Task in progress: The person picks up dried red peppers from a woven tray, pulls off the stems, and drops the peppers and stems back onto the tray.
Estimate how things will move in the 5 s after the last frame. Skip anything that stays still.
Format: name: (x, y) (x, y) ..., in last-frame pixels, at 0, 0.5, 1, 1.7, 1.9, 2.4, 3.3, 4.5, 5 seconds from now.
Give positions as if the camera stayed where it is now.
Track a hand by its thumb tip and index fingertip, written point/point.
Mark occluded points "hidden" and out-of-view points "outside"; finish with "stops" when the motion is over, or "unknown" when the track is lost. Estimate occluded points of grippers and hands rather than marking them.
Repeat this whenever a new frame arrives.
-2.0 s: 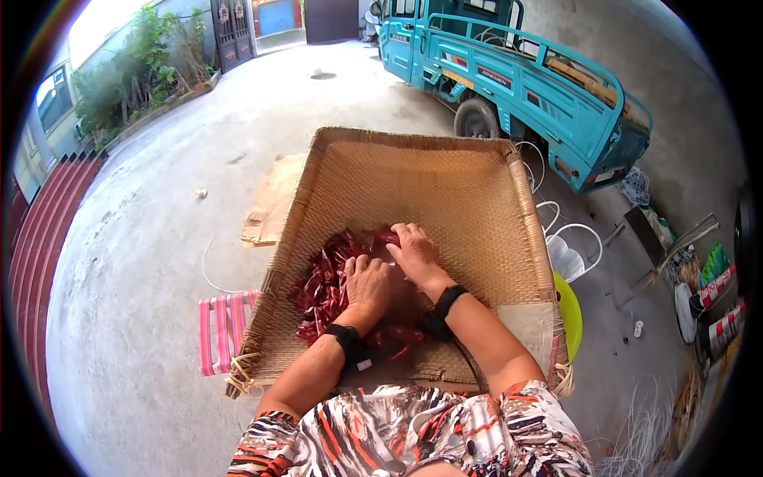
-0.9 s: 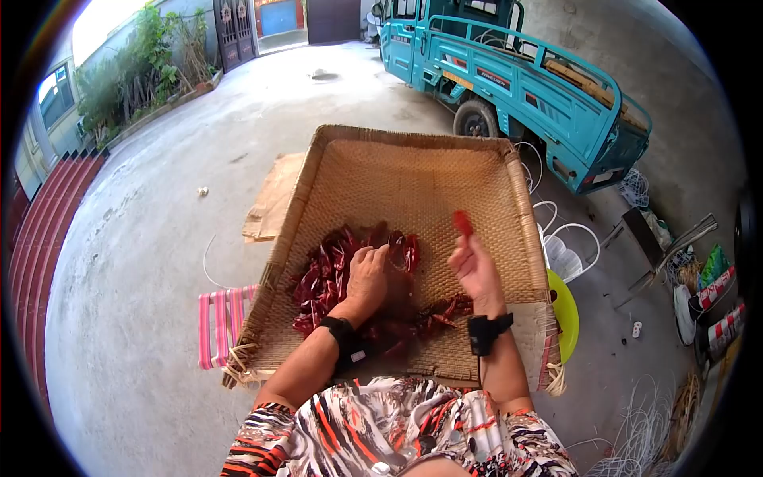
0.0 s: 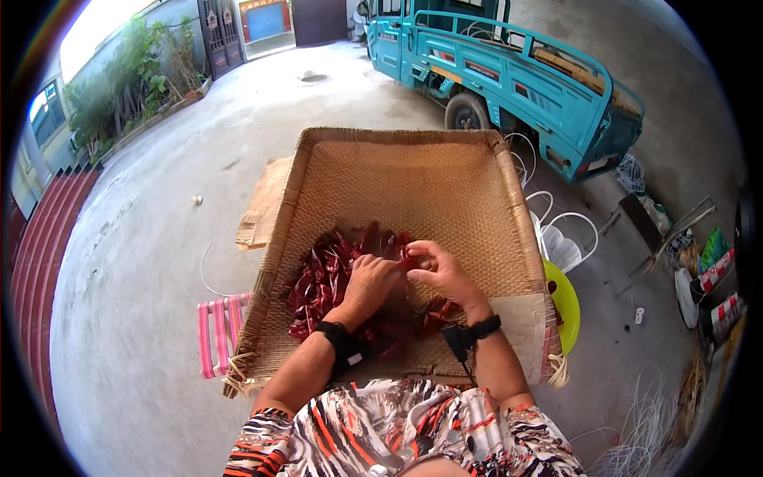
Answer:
dried red pepper: (408, 264) (407, 263) (554, 233) hidden hidden hidden hidden hidden hidden
dried red pepper: hidden hidden hidden (411, 276) (416, 275) (512, 228) hidden hidden hidden
dried red pepper: (404, 241) (404, 241) (404, 241) (404, 241) (404, 241) (404, 241) (412, 256) (540, 219) hidden
left hand: (396, 274)/(395, 267) (393, 271)/(393, 262) (399, 283)/(400, 269) (395, 286)/(394, 278) (395, 278)/(395, 271) (399, 286)/(399, 277) (389, 274)/(390, 263) (391, 278)/(388, 251) (377, 266)/(371, 255)
right hand: (413, 270)/(411, 251) (414, 266)/(410, 264) (549, 237)/(544, 227) (438, 255)/(436, 246) (409, 284)/(407, 274) (507, 226)/(499, 223) (410, 273)/(413, 258) (534, 239)/(532, 235) (409, 241)/(410, 234)

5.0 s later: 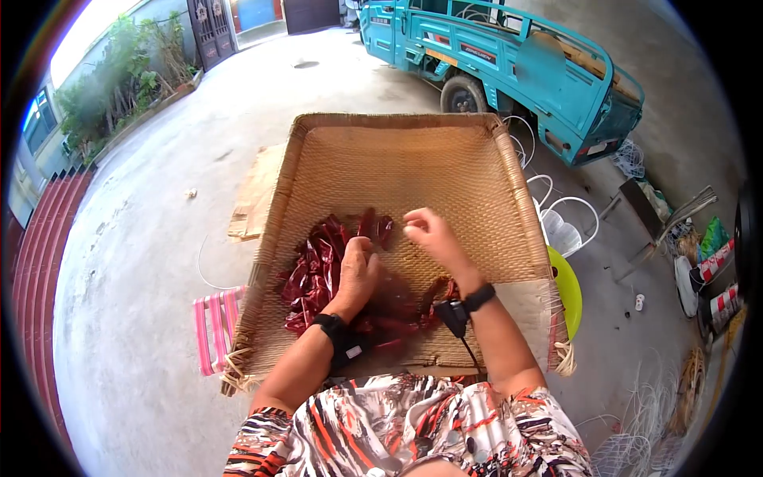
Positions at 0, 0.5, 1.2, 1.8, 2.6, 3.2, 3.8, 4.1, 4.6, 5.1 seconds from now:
dried red pepper: (384, 230) (385, 234) (511, 215) hidden hidden hidden hidden hidden hidden hidden
dried red pepper: (366, 223) (366, 223) (366, 223) (375, 231) (413, 260) (569, 250) hidden hidden hidden hidden
dried pepper scrap: hidden hidden hidden hidden hidden hidden (457, 277) (419, 273) (462, 238) hidden
left hand: (373, 254)/(368, 243) (371, 246)/(364, 235) (371, 255)/(360, 238) (376, 256)/(374, 248) (398, 268)/(398, 256) (408, 296)/(412, 278) (407, 292)/(408, 286) (409, 280)/(407, 273) (406, 292)/(408, 281) (407, 292)/(403, 282)
right hand: (406, 228)/(407, 220) (398, 238)/(392, 231) (510, 225)/(507, 212) (470, 232)/(464, 226) (423, 263)/(418, 256) (554, 230)/(541, 219) (456, 286)/(461, 272) (415, 281)/(419, 276) (455, 239)/(446, 242) (502, 229)/(497, 227)

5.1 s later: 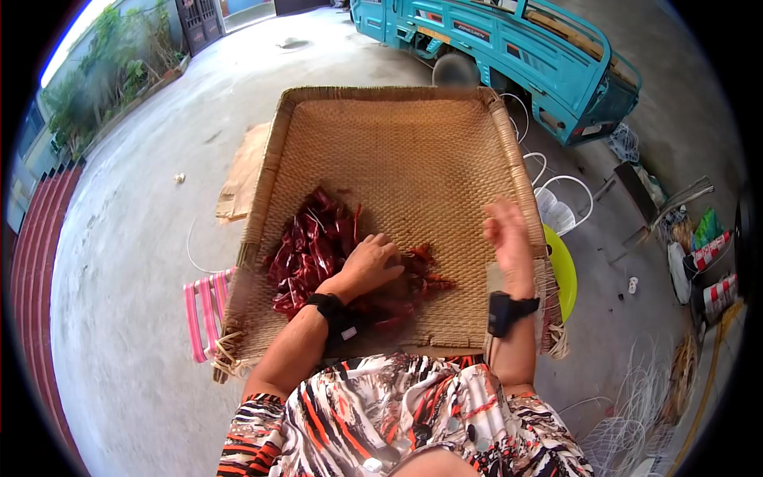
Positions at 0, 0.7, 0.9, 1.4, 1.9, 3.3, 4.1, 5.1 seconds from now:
dried pepper scrap: hidden (431, 226) (472, 203) hidden hidden hidden hidden hidden
dried pepper scrap: hidden hidden hidden hidden hidden (423, 252) (425, 256) (576, 229)
left hand: (400, 269)/(395, 259) (398, 261)/(399, 252) (397, 249)/(398, 245) (386, 232)/(391, 229) (391, 237)/(394, 227) (407, 261)/(405, 253) (408, 272)/(405, 268) (398, 248)/(399, 248)
right hand: (498, 204)/(493, 202) (430, 230)/(425, 232) (467, 209)/(458, 212) (505, 201)/(492, 198) (424, 238)/(422, 233) (445, 223)/(443, 214) (433, 256)/(426, 246) (556, 214)/(549, 210)

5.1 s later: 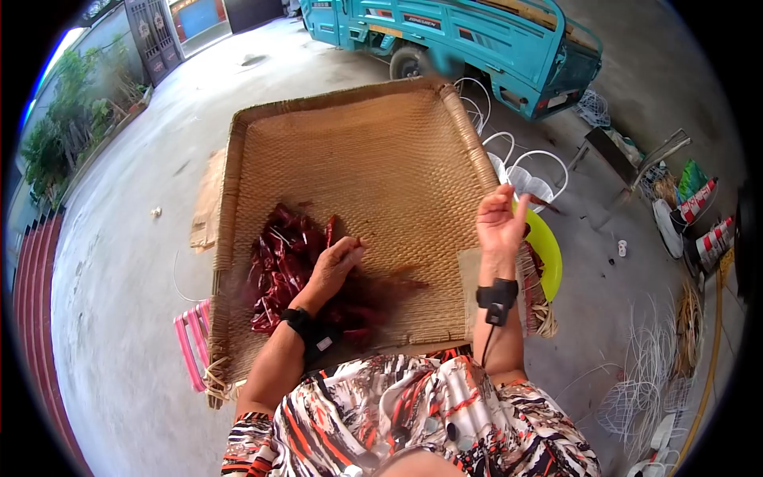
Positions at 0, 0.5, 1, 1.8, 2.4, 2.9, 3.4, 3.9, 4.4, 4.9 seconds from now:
dried red pepper: (330, 230) (330, 230) (330, 230) (330, 230) (330, 226) (364, 228) (360, 248) (528, 186) hidden hidden
dried pepper scrap: hidden (402, 265) (434, 197) hidden hidden hidden hidden hidden hidden hidden
left hand: (362, 252)/(363, 252) (365, 257)/(357, 262) (364, 256)/(361, 256) (366, 260)/(363, 259) (345, 250)/(339, 242) (351, 248)/(351, 236) (339, 231)/(343, 233) (356, 275)/(358, 259) (362, 268)/(357, 262) (363, 268)/(357, 255)
right hand: (521, 192)/(513, 189) (403, 267)/(402, 256) (433, 202)/(430, 199) (377, 253)/(375, 248) (530, 197)/(523, 185) (435, 199)/(425, 196) (383, 236)/(379, 241) (518, 193)/(509, 180) (380, 250)/(376, 242) (392, 230)/(385, 227)

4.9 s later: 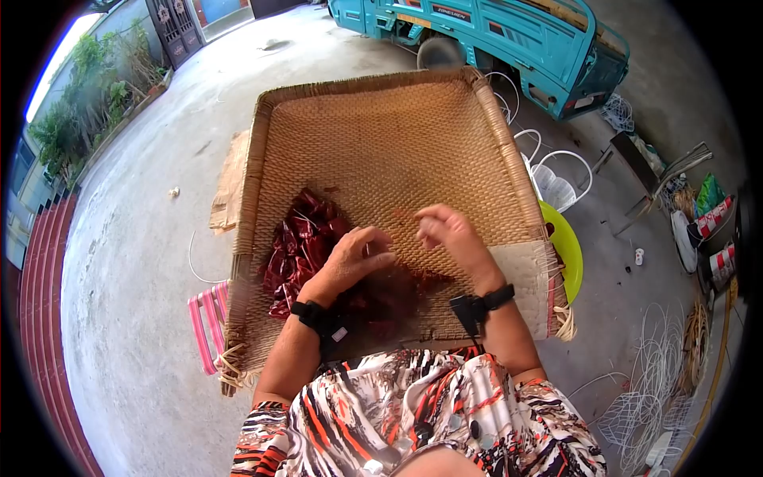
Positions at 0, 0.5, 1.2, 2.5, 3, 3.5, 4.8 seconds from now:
dried red pepper: hidden hidden hidden hidden (361, 207) (391, 198) (516, 178)
left hand: (392, 259)/(386, 245) (392, 264)/(390, 256) (377, 233)/(383, 247) (336, 225)/(327, 217) (358, 241)/(354, 237) (357, 238)/(351, 225) (358, 239)/(356, 212)
right hand: (424, 221)/(417, 218) (533, 187)/(521, 179) (402, 245)/(398, 241) (386, 241)/(381, 239) (369, 205)/(358, 200) (395, 207)/(392, 197) (525, 185)/(516, 177)

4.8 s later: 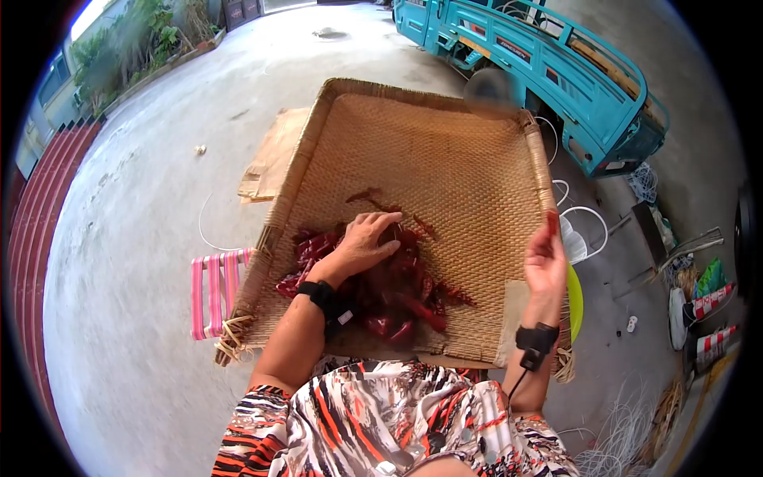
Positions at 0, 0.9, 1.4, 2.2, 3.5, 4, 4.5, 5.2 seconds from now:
dried red pepper: hidden (390, 238) (393, 227) (422, 216) hidden hidden hidden hidden
left hand: (396, 245)/(399, 218) (399, 242)/(395, 240) (388, 218)/(387, 213) (400, 230)/(401, 217) (348, 194)/(358, 201) (352, 224)/(361, 209) (349, 221)/(358, 208) (363, 214)/(367, 203)
right hand: (557, 233)/(551, 223) (435, 225)/(437, 212) (573, 239)/(570, 235) (424, 222)/(422, 216) (421, 213)/(421, 200) (394, 209)/(393, 197) (555, 219)/(551, 216) (410, 225)/(410, 224)

